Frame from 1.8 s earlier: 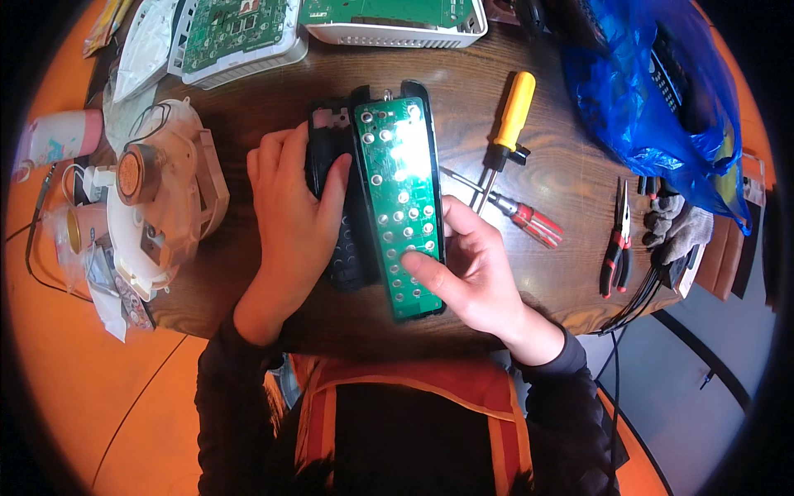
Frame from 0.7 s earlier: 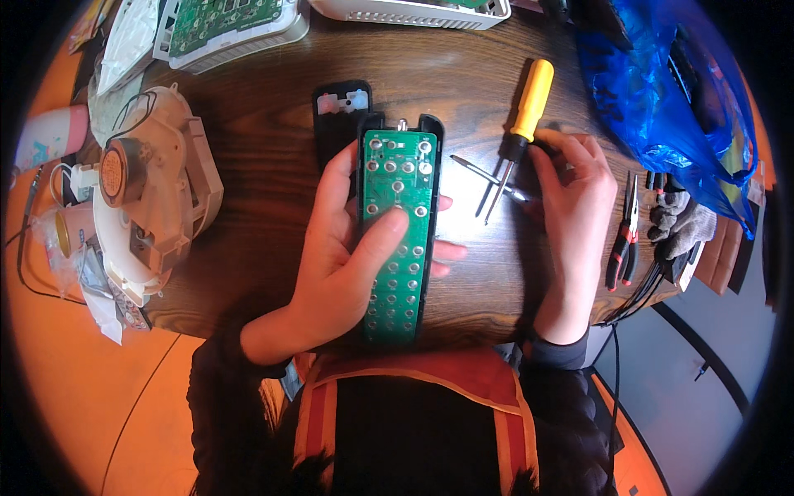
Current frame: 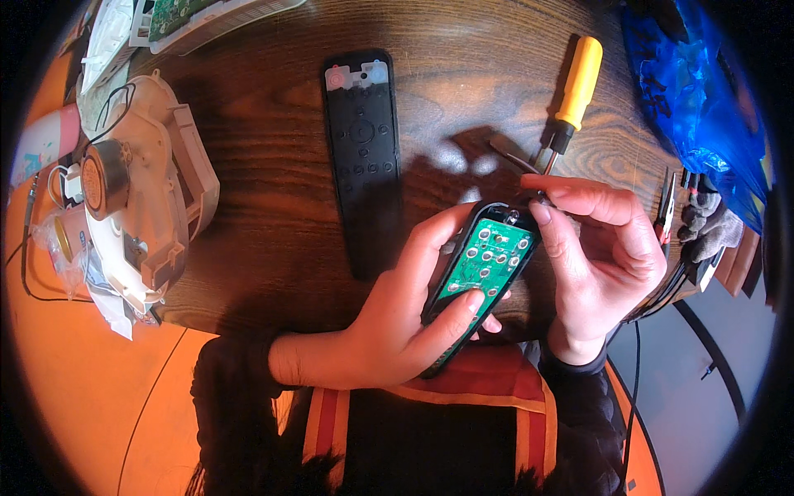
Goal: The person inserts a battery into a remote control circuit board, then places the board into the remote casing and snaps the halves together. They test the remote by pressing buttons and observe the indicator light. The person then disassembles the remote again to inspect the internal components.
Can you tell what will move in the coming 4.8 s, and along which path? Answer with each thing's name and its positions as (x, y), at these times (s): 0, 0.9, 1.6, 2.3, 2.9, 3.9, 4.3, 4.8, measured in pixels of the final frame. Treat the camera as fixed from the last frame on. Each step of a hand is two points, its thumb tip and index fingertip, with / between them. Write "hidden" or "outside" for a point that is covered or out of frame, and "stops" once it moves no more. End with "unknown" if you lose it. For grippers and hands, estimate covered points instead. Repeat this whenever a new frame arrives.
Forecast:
remote back shell with green circuit board: (473, 285) (476, 275) (476, 266) (483, 270) (481, 270) (472, 271) (477, 259) (476, 252)
small black plastic end cap: (536, 198) (525, 213) (524, 203) (534, 197) (508, 203) (505, 200) (523, 185) (515, 189)
right hand: (536, 206)/(555, 189) (536, 222)/(545, 207) (546, 204)/(540, 200) (553, 191)/(560, 201) (528, 206)/(544, 213) (527, 200)/(550, 210) (555, 180)/(561, 202) (538, 201)/(554, 209)

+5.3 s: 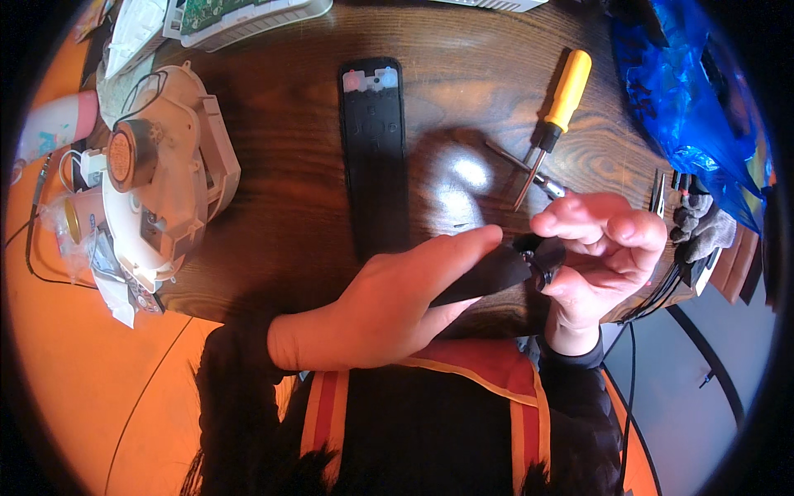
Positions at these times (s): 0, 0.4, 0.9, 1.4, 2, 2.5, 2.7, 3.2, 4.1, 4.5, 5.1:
remote back shell with green circuit board: (475, 278) (476, 293) (472, 295) (465, 266) (469, 283) (459, 287) (459, 289) (466, 257) (457, 246) (452, 239) (449, 230)
small black plastic end cap: (548, 255) (545, 279) (537, 285) (632, 223) (560, 250) (549, 288) (563, 300) (563, 215) (514, 195) (499, 193) (487, 187)
left hand: (475, 304)/(491, 230) (464, 304)/(496, 250) (468, 305)/(492, 256) (453, 281)/(465, 217) (443, 293)/(470, 232) (453, 294)/(508, 274) (454, 296)/(505, 275) (459, 286)/(456, 194) (458, 276)/(446, 188) (452, 263)/(440, 183) (451, 257)/(437, 180)
right hand: (545, 296)/(607, 220) (518, 321)/(552, 254) (522, 322)/(551, 268) (640, 215)/(646, 182) (546, 260)/(577, 237) (527, 309)/(569, 298) (536, 325)/(574, 316) (555, 223)/(575, 195) (516, 208)/(535, 215) (504, 210)/(518, 199) (490, 191)/(509, 198)

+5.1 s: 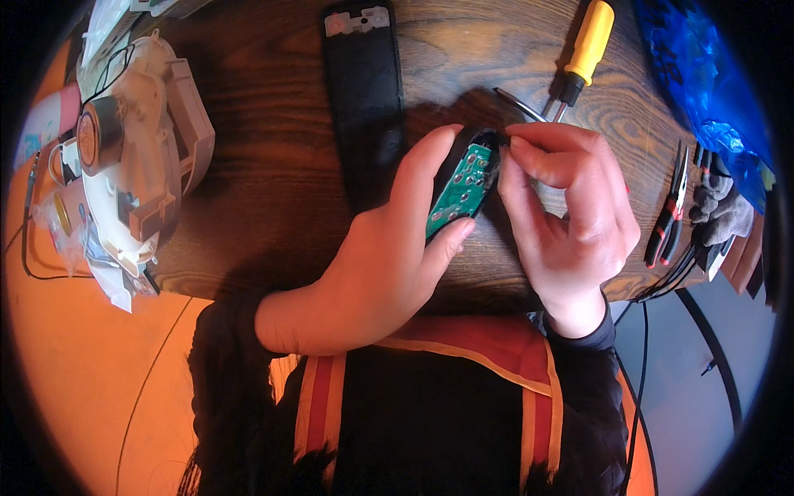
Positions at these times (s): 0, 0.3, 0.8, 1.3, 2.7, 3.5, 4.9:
remote back shell with green circuit board: (457, 192) (457, 197) (465, 197) (463, 206) (425, 256) (425, 203) (426, 199)
small black plastic end cap: (501, 141) (521, 136) (523, 134) (527, 144) (626, 274) (555, 227) (539, 217)
left hand: (458, 224)/(442, 135) (469, 229)/(447, 133) (466, 230)/(444, 131) (464, 236)/(443, 139) (437, 234)/(492, 203) (426, 193)/(477, 145) (424, 189)/(471, 141)
right hand: (505, 146)/(528, 155) (530, 153)/(558, 158) (531, 148)/(554, 165) (517, 159)/(554, 177) (578, 357)/(655, 234) (545, 279)/(573, 174) (530, 262)/(561, 186)

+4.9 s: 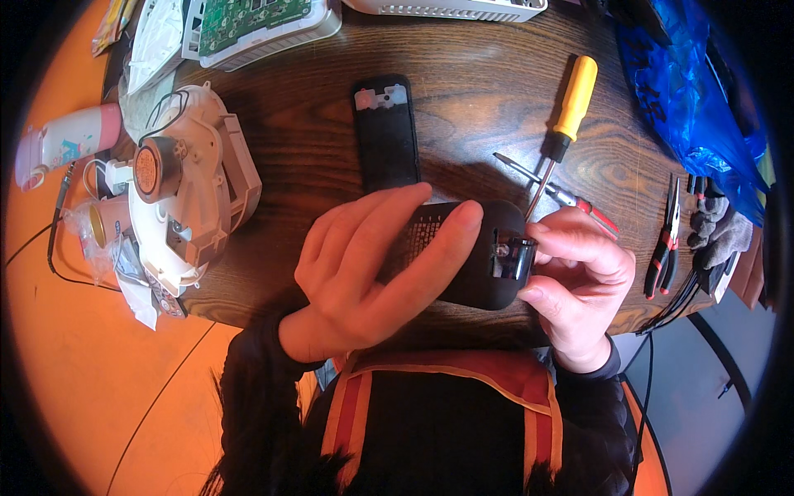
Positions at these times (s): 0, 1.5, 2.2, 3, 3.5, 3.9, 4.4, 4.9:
remote back shell with green circuit board: (434, 248) (436, 262) (436, 266) (435, 259) (431, 260) (435, 269) (434, 261) (432, 258)
small black plastic end cap: (521, 259) (525, 280) (524, 281) (516, 279) (512, 281) (515, 296) (524, 288) (522, 285)
left hand: (433, 240)/(468, 203) (448, 253)/(488, 229) (454, 260)/(494, 236) (452, 259)/(490, 231) (451, 259)/(487, 234) (489, 272)/(500, 246) (463, 266)/(495, 232) (467, 271)/(505, 238)
right hand: (516, 296)/(536, 234) (516, 316)/(527, 243) (532, 302)/(522, 219) (530, 300)/(508, 221) (517, 293)/(495, 220) (472, 300)/(451, 238) (531, 301)/(514, 231) (540, 290)/(527, 239)

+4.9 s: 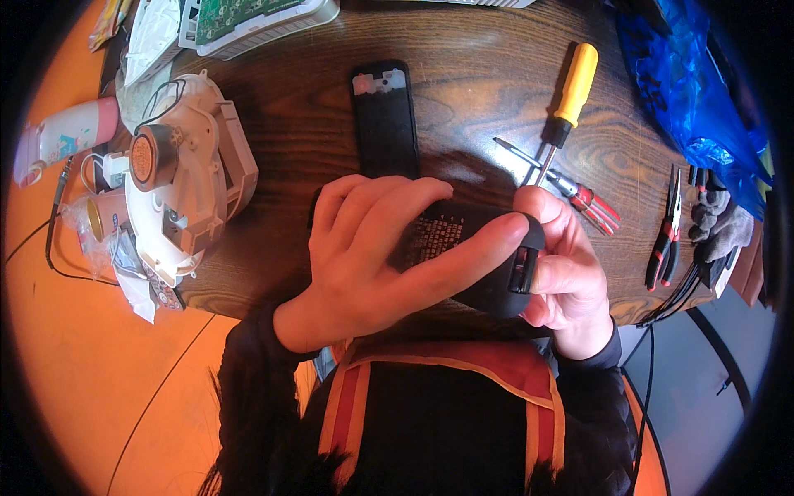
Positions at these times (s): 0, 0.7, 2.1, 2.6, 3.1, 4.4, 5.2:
remote back shell with green circuit board: (432, 243) (428, 236) (447, 325) (451, 336) (392, 206) (372, 152) (368, 156)
black remote front cover with keypad: (386, 136) (386, 136) (386, 136) (386, 136) hidden (444, 143) (468, 132)
small black plastic end cap: (524, 270) (519, 267) (473, 261) (468, 241) (365, 67) (315, 55) (305, 57)
left hand: (468, 257)/(507, 222) (452, 241)/(511, 226) (464, 341)/(472, 263) (474, 340)/(484, 273) (307, 128)/(414, 116) (284, 87)/(375, 58) (310, 97)/(374, 60)
right hand: (543, 275)/(528, 223) (534, 272)/(544, 238) (577, 351)/(630, 331) (500, 283)/(494, 229) (507, 218)/(501, 170) (459, 173)/(462, 119) (477, 159)/(481, 105)

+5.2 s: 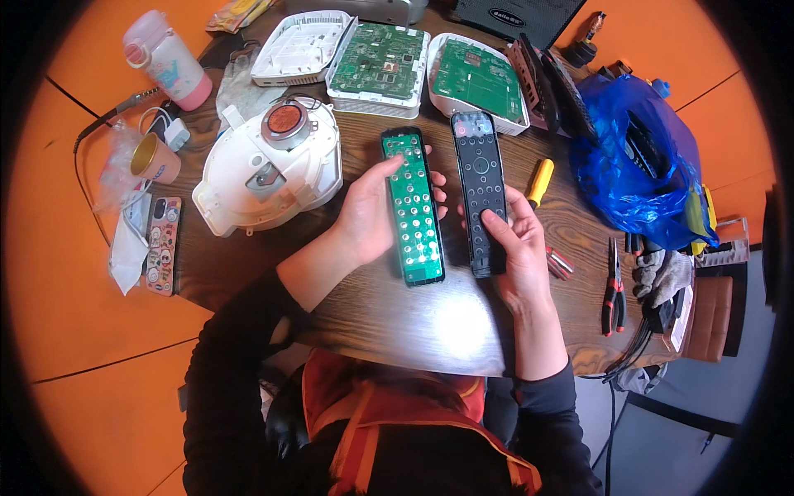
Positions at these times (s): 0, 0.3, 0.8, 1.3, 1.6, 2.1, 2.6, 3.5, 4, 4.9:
remote back shell with green circuit board: (413, 206) (413, 208) (416, 214) (416, 214) (415, 215) (414, 216) (415, 218) (430, 227) (436, 223) (443, 220)
black remote front cover with keypad: (481, 193) (489, 192) (498, 196) (510, 194) (509, 195) (509, 195) (509, 195) (522, 218) (545, 198) (545, 201)
small black plastic end cap: (399, 130) (402, 133) (407, 137) (405, 135) (405, 135) (405, 134) (407, 138) (421, 147) (412, 142) (393, 147)
right hand: (484, 211)/(487, 185) (493, 212)/(496, 182) (538, 193)/(503, 172) (544, 196)/(506, 174) (545, 198)/(510, 173) (544, 201)/(509, 170) (544, 201)/(510, 172) (539, 205)/(525, 191) (564, 206)/(555, 188) (565, 206)/(558, 187)

